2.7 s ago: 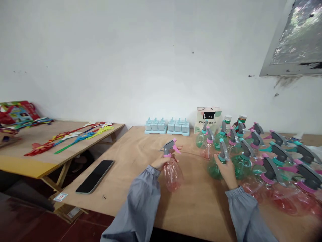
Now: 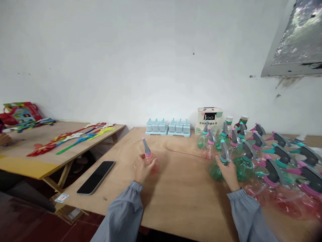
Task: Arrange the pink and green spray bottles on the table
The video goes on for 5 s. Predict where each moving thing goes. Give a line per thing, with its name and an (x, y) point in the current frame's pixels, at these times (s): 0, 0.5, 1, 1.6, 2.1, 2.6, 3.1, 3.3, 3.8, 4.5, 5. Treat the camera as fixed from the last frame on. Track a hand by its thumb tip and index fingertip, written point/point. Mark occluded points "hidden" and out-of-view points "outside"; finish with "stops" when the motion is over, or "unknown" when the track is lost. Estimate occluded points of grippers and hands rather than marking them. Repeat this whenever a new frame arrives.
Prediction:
pink spray bottle: (150, 159) (148, 146) (145, 133) stops
green spray bottle: (219, 167) (213, 166) (199, 166) (187, 180) (184, 192) (184, 193) (188, 191) (186, 191) (154, 156) (136, 141) (137, 140)
right hand: (216, 156)/(219, 157) (212, 159)/(214, 157) (194, 170)/(202, 159) (204, 167)/(206, 159) (203, 165)/(205, 160) (204, 152)/(219, 148) (202, 152)/(216, 147) (202, 153)/(216, 147) (201, 154)/(215, 148) (200, 155)/(214, 148) (195, 156)/(208, 149)

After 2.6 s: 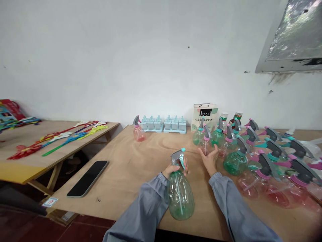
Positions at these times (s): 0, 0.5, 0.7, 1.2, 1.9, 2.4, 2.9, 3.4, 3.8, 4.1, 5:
green spray bottle: (180, 190) (184, 189) (182, 188) (149, 154) (130, 140) stops
pink spray bottle: (206, 144) (205, 145) (206, 145) (206, 146) (204, 146) (199, 146) (184, 155) (178, 164) (180, 160) (182, 163) (186, 162)
green spray bottle: (199, 136) (199, 136) (199, 136) (199, 136) (199, 136) (199, 136) (199, 136) (199, 137) (202, 149) (204, 152) (204, 153)
left hand: (179, 168)/(185, 166) (178, 167)/(185, 163) (178, 166)/(185, 163) (148, 141)/(147, 137) (132, 130)/(129, 129) (166, 140)/(156, 131) (189, 146)/(185, 139) (182, 150)/(190, 143) (179, 144)/(181, 144) (184, 148)/(186, 146) (186, 149)/(187, 147)
right hand: (200, 149)/(214, 144) (198, 149)/(212, 143) (198, 149)/(211, 143) (197, 151)/(211, 144) (196, 151)/(210, 144) (191, 152)/(204, 145) (193, 153)/(198, 147) (193, 138)/(204, 134) (197, 153)/(208, 145) (200, 158)/(210, 149) (199, 158)/(209, 150)

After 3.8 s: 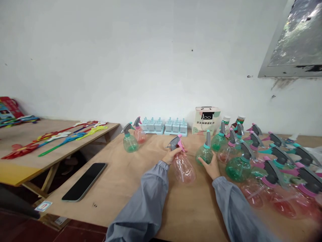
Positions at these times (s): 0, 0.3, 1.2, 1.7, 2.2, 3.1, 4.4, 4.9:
pink spray bottle: (183, 165) (185, 168) (190, 168) (188, 167) (166, 163) (122, 154) stops
green spray bottle: (204, 153) (207, 157) (207, 158) (206, 158) (204, 160) (198, 166) (183, 172) (184, 174)
pink spray bottle: (260, 188) (260, 188) (260, 188) (260, 188) (260, 188) (260, 188) (229, 180) (212, 161)
left hand: (182, 149)/(184, 147) (187, 152)/(189, 151) (188, 153)/(190, 151) (185, 151)/(185, 150) unknown
right hand: (199, 157)/(210, 149) (202, 162)/(212, 153) (201, 163)/(211, 154) (200, 164)/(210, 154) (199, 165)/(208, 156) (191, 173)/(203, 160) (218, 183)/(230, 170) (206, 166)/(217, 155)

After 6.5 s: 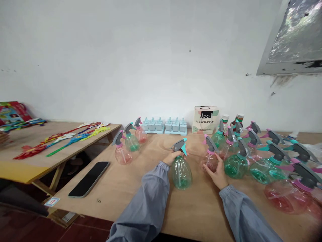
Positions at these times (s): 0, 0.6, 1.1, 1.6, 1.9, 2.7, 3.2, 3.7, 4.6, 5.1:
green spray bottle: (181, 169) (116, 171) (111, 167) stops
pink spray bottle: (210, 158) (210, 159) (209, 159) (205, 161) (198, 164) (178, 169) (180, 171) (179, 171) (180, 167) (163, 155)
green spray bottle: (236, 163) (236, 163) (236, 163) (236, 163) (236, 163) (229, 161) (211, 162) (211, 162) stops
left hand: (185, 153)/(189, 150) (120, 153)/(118, 153) (115, 152)/(102, 146) (138, 156)/(127, 148) (202, 162)/(189, 142) (183, 152)/(187, 145) (187, 153)/(189, 153) (187, 153)/(188, 154) (183, 146)/(182, 147) (169, 142)/(167, 139)
right hand: (204, 164)/(215, 153) (205, 165)/(215, 153) (204, 165)/(215, 153) (199, 167)/(209, 155) (193, 170)/(201, 158) (220, 159)/(236, 155) (206, 162)/(218, 154) (206, 162)/(217, 154) stops

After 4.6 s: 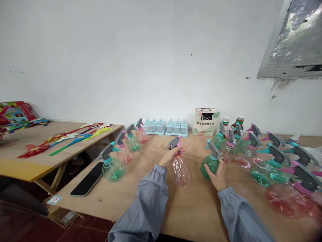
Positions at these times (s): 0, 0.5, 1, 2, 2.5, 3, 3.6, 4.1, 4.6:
pink spray bottle: (180, 167) (164, 156) (162, 150) (156, 138) (153, 132) stops
green spray bottle: (210, 164) (210, 165) (210, 165) (205, 164) (189, 165) (184, 165) (183, 169) (182, 171) (182, 173)
pink spray bottle: (228, 149) (228, 149) (228, 149) (228, 149) (228, 149) (228, 149) (229, 149) (213, 155) (207, 158)
left hand: (183, 148)/(183, 148) (170, 143)/(168, 140) (169, 155)/(162, 144) unknown
right hand: (205, 165)/(216, 156) (205, 165)/(216, 156) (205, 165)/(216, 156) (202, 169)/(211, 157) (187, 172)/(194, 157) (211, 160)/(222, 152) (221, 153)/(238, 151) (205, 160)/(218, 153) (200, 165)/(212, 155)

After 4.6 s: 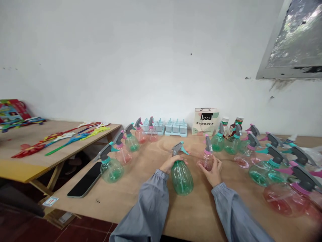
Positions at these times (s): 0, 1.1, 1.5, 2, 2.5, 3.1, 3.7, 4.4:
green spray bottle: (181, 173) (183, 176) (183, 172) (155, 158) (149, 154) (145, 138) stops
pink spray bottle: (207, 159) (206, 159) (206, 159) (202, 161) (202, 160) (201, 162) (186, 166) (181, 170)
green spray bottle: (218, 140) (218, 140) (218, 140) (218, 140) (218, 140) (218, 140) (218, 140) (212, 151)
left hand: (183, 158)/(185, 153) (186, 159)/(188, 156) (183, 154)/(183, 152) (160, 146)/(157, 143) (154, 152)/(145, 146) (152, 137)/(140, 135) unknown
right hand: (199, 165)/(211, 155) (199, 165)/(211, 156) (198, 166)/(210, 156) (197, 168)/(207, 156) (197, 168)/(207, 156) (196, 169)/(205, 157) (191, 172)/(196, 156) (209, 150)/(218, 145)

